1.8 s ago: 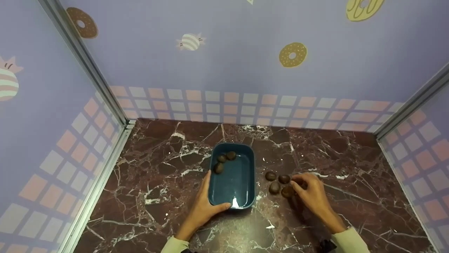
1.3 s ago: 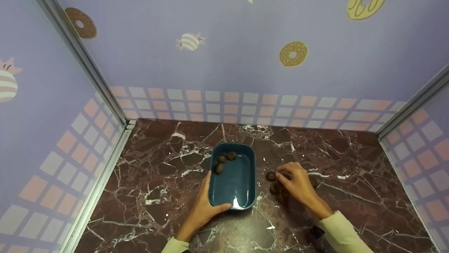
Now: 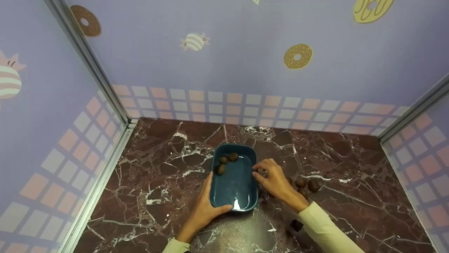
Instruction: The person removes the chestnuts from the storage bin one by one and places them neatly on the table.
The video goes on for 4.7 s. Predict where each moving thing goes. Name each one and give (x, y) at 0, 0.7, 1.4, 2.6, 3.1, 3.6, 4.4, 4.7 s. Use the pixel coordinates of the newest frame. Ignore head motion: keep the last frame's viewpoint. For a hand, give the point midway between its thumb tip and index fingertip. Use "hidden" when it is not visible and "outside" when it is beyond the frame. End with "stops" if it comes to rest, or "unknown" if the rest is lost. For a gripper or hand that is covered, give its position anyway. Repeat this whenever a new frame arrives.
brown chestnut: (233, 157) (233, 157) (232, 158) (231, 165) (238, 174) (251, 178) (265, 178) (266, 178)
right hand: (250, 168) (236, 166) (229, 158) (228, 165) (234, 172) (248, 175) (261, 176) (262, 176)

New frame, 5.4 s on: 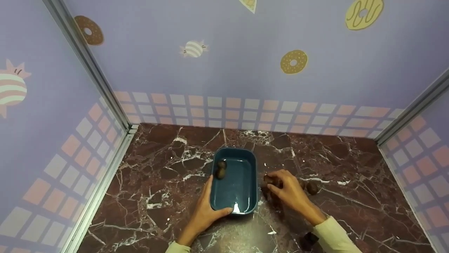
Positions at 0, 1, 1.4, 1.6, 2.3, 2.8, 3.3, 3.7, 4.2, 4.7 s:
brown chestnut: (268, 181) (265, 191) stops
brown chestnut: (220, 174) (220, 174) (220, 174) (220, 174) (220, 174) (220, 174) (220, 174) (219, 174) (222, 179) (246, 171)
right hand: (266, 178) (265, 182) (265, 180) (267, 177) (272, 171) (255, 170) (228, 171) (217, 171) (218, 176) (241, 169)

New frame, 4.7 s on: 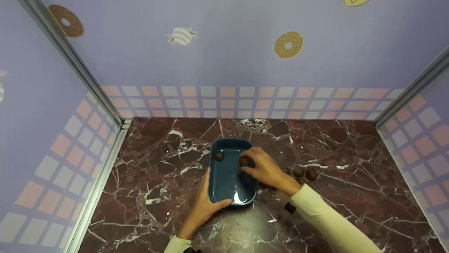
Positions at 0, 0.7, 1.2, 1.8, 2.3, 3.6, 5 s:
brown chestnut: (244, 161) (286, 163) (308, 174) (317, 184) (316, 188) hidden (315, 188)
right hand: (239, 159) (281, 160) (302, 170) (311, 179) (311, 183) (276, 159) (223, 157)

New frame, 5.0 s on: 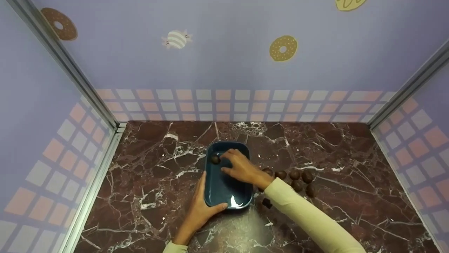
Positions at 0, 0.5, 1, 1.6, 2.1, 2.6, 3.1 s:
brown chestnut: (215, 160) (216, 160) (217, 170) (247, 158) (268, 161) (301, 167) (327, 178)
right hand: (219, 160) (213, 159) (215, 167) (245, 157) (265, 160) (298, 164) (317, 172)

